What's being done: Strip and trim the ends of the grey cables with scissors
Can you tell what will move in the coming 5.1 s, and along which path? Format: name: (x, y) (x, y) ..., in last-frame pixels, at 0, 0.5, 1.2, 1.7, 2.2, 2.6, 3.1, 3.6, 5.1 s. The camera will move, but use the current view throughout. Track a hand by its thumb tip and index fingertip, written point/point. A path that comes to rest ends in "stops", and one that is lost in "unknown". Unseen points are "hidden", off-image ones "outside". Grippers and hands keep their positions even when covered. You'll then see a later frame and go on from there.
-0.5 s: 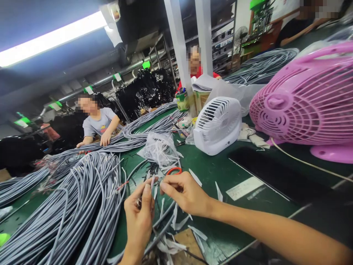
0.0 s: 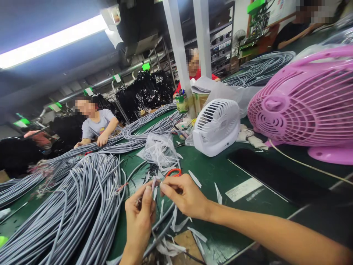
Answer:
grey cable with stripped end: (153, 185) (154, 185) (156, 187) (172, 201) (156, 194) (151, 194) (155, 194) (163, 203) (165, 211)
left hand: (153, 187)/(158, 182) (155, 189)/(156, 182) (156, 194)/(157, 182) (169, 196)/(178, 190) (159, 194)/(165, 193) (152, 191)/(157, 196) (155, 192)/(159, 198) (162, 199)/(167, 204) (165, 209)/(168, 219)
right hand: (160, 186)/(165, 200) (161, 186)/(166, 200) (162, 185)/(167, 200) (181, 147)/(185, 161) (162, 188)/(170, 193) (162, 181)/(164, 183) (163, 192)/(165, 190) (163, 194)/(169, 196) (174, 207)/(172, 207)

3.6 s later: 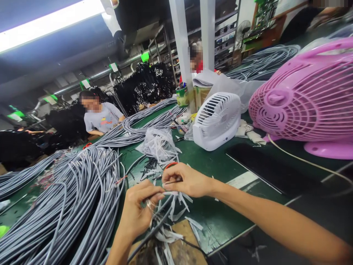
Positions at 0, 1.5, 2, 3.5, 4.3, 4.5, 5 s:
grey cable with stripped end: (162, 194) (165, 202) (160, 182) (152, 179) (169, 198) (163, 190) (149, 184)
left hand: (161, 191)/(166, 195) (165, 200)/(167, 209) (157, 181)/(162, 189) (151, 177)/(156, 182) (174, 196)/(181, 201) (167, 193)/(174, 193) (152, 184)/(156, 176)
right hand: (162, 185)/(169, 188) (173, 198)/(171, 198) (163, 181)/(162, 180) (162, 176)/(174, 184) (163, 170)/(172, 178) (165, 164)/(174, 173) (158, 167)/(164, 178)

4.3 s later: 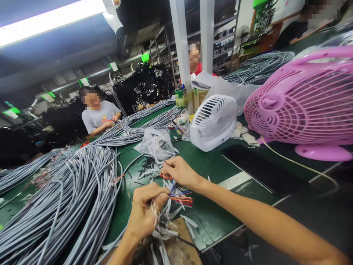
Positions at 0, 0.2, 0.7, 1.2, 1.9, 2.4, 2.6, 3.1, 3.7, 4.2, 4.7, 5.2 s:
grey cable with stripped end: (165, 196) (160, 188) (147, 182) (158, 185) (164, 197) (156, 187) (158, 189) (146, 186) (158, 183) (143, 181) (149, 173) (145, 172)
left hand: (170, 193)/(176, 199) (163, 191)/(170, 191) (149, 182)/(153, 175) (159, 186)/(163, 181) (160, 193)/(171, 198) (157, 185)/(163, 184) (158, 187)/(165, 188) (152, 182)/(155, 184) (159, 185)/(158, 189) (144, 181)/(145, 182) (153, 177)/(152, 167) (148, 176)/(148, 165)
right hand: (161, 169)/(169, 177) (162, 163)/(171, 172) (155, 165)/(161, 177) (155, 171)/(163, 179) (159, 167)/(163, 175) (157, 172)/(160, 181) (156, 168)/(166, 181) (165, 152)/(163, 163) (154, 173)/(167, 181) (155, 169)/(155, 184) (166, 161)/(168, 168) (165, 182)/(168, 184)

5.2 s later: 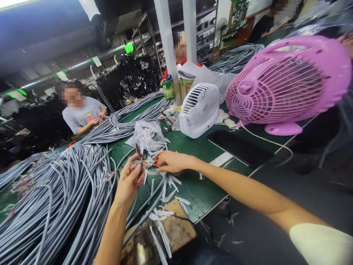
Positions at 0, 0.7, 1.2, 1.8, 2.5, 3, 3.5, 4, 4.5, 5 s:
grey cable with stripped end: (139, 162) (131, 172) (137, 172) stops
red-handled scissors: (157, 161) (156, 167) (160, 168) (159, 167) (158, 170) (158, 169) (156, 171) (159, 171) (160, 172) (163, 158)
left hand: (143, 165)/(141, 155) (134, 176)/(139, 185) (132, 179)/(146, 183) (134, 181)/(144, 183) (135, 186)/(143, 184) (132, 190)/(143, 186) (131, 190)/(143, 186) (131, 191)/(143, 188) (132, 189)/(144, 188) (140, 176)/(146, 169)
right hand: (159, 170)/(162, 172) (152, 173)/(154, 165) (152, 179)/(161, 171) (143, 172)/(163, 170) (145, 179)/(158, 173) (146, 178)/(163, 170) (149, 181)/(160, 173) (148, 180)/(167, 173) (148, 184)/(165, 173) (147, 163)/(166, 162)

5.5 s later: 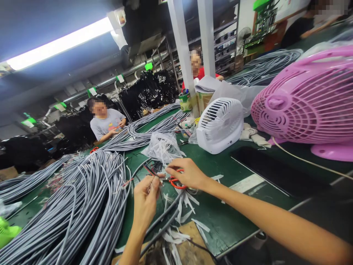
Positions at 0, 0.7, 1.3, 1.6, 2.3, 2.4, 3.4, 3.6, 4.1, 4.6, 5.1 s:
grey cable with stripped end: (154, 181) (164, 184) (156, 182) (156, 182) (158, 184) (160, 185) (160, 181) (156, 189) (156, 188) (157, 187) (165, 181)
left hand: (159, 178)/(166, 182) (169, 182)/(171, 194) (160, 180)/(164, 192) (158, 178)/(156, 179) (161, 182)/(159, 183) (163, 184)/(162, 183) (163, 179)/(162, 180) (157, 174)/(155, 183) (146, 170)/(148, 180) (143, 169)/(148, 169) (165, 179)/(164, 173)
right hand: (166, 169)/(167, 174) (165, 174)/(176, 182) (167, 176)/(175, 183) (169, 176)/(177, 185) (167, 175)/(175, 185) (168, 175)/(175, 185) (169, 173)/(177, 184) (166, 177)/(173, 188) (167, 169)/(175, 181) (173, 162)/(176, 168) (163, 176)/(170, 185)

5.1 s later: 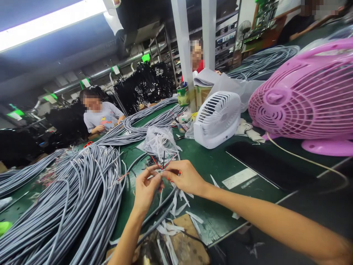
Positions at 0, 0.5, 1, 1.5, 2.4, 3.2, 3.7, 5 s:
grey cable with stripped end: (161, 176) (159, 183) (160, 181) (161, 182) (163, 185) (162, 175) (157, 175) (162, 176)
left hand: (161, 174)/(160, 168) (142, 165)/(141, 170) (163, 183)/(165, 175) (160, 177)/(163, 178) (154, 173)/(154, 185) (164, 177)/(164, 169) (162, 177)/(161, 171) (165, 177)/(165, 172)
right hand: (158, 170)/(166, 180) (162, 175)/(169, 183) (166, 175)/(169, 183) (165, 176)/(170, 185) (169, 181)/(175, 188) (169, 181)/(177, 187) (176, 163)/(184, 174) (169, 172)/(170, 176)

